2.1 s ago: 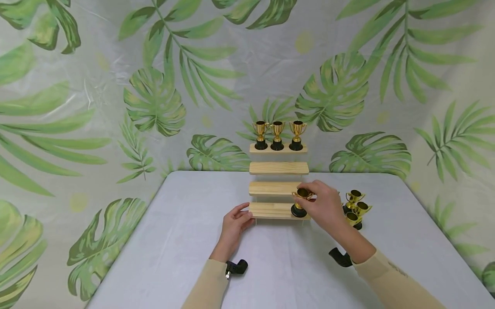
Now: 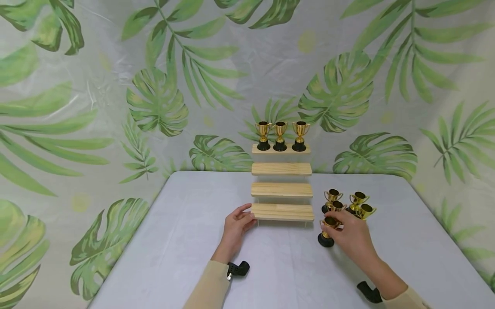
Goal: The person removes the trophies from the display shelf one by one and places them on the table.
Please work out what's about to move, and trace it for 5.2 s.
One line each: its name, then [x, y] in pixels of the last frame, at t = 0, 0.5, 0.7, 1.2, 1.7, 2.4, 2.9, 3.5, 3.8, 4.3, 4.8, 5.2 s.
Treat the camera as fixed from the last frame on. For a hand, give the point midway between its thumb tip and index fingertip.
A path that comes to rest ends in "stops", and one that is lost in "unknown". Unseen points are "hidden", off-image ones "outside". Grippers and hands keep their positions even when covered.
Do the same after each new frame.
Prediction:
right hand: [325, 220] [325, 223] [325, 223] [326, 224] [326, 223] [324, 223] [326, 220] [328, 213] [329, 206] [329, 199] [328, 191] [329, 186]

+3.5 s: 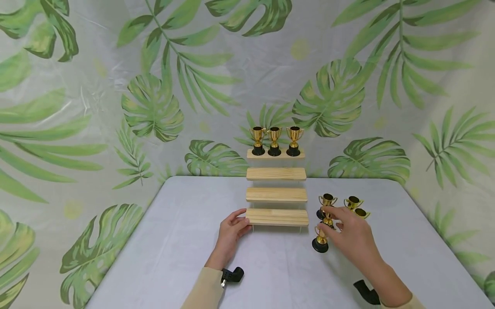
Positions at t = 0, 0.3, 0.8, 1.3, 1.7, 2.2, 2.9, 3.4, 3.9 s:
right hand: [322, 217] [323, 210] [322, 203] [321, 195] [323, 191] [321, 182] [315, 164] [309, 147] [303, 135]

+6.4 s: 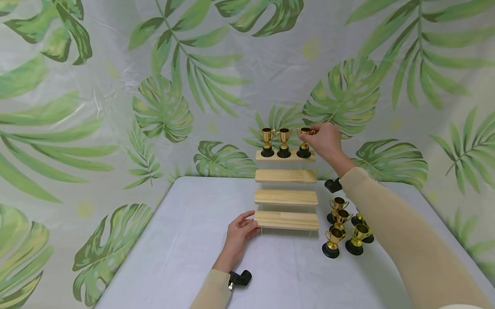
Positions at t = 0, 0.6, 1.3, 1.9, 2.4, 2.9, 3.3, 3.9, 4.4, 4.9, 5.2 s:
small gold trophy with black base: [304, 143] [306, 141] [311, 140] [319, 158] [320, 183] [325, 213] [336, 225] [349, 234] [355, 244] [354, 251] [353, 251]
right hand: [306, 133] [308, 130] [312, 129] [320, 146] [323, 172] [326, 204] [336, 215] [350, 224] [354, 231] [354, 238] [353, 238]

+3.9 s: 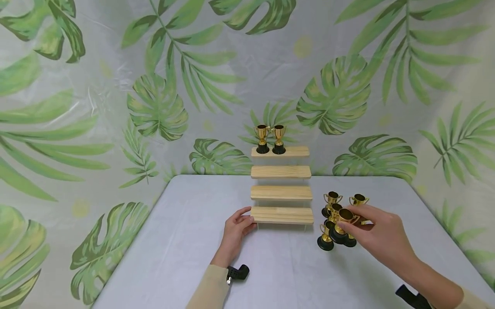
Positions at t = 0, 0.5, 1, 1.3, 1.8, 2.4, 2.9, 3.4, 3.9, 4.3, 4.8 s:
small gold trophy with black base: [342, 227] [348, 236] [347, 243] stops
right hand: [343, 217] [347, 224] [347, 231] [346, 231] [347, 233] [348, 234] [353, 233] [363, 230] [364, 226] [361, 218] [357, 208]

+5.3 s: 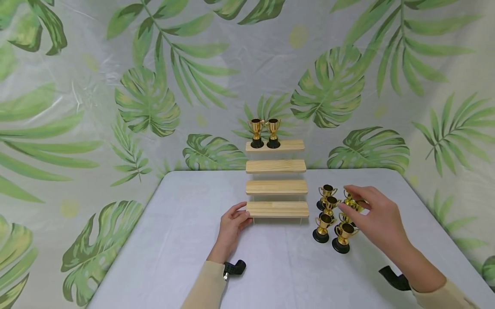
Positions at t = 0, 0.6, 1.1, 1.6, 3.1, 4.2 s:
right hand: [344, 197] [330, 190] [325, 182] [321, 174] [297, 143] [283, 124]

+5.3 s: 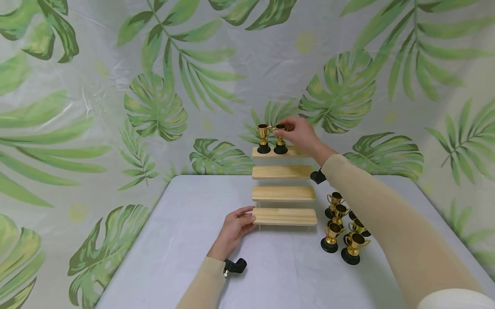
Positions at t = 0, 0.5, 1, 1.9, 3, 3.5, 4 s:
small gold trophy with black base: [280, 140] [281, 140] [283, 140] [289, 138] [312, 145] [323, 155] [341, 165]
right hand: [279, 130] [279, 130] [279, 130] [286, 128] [308, 135] [321, 143] [339, 151]

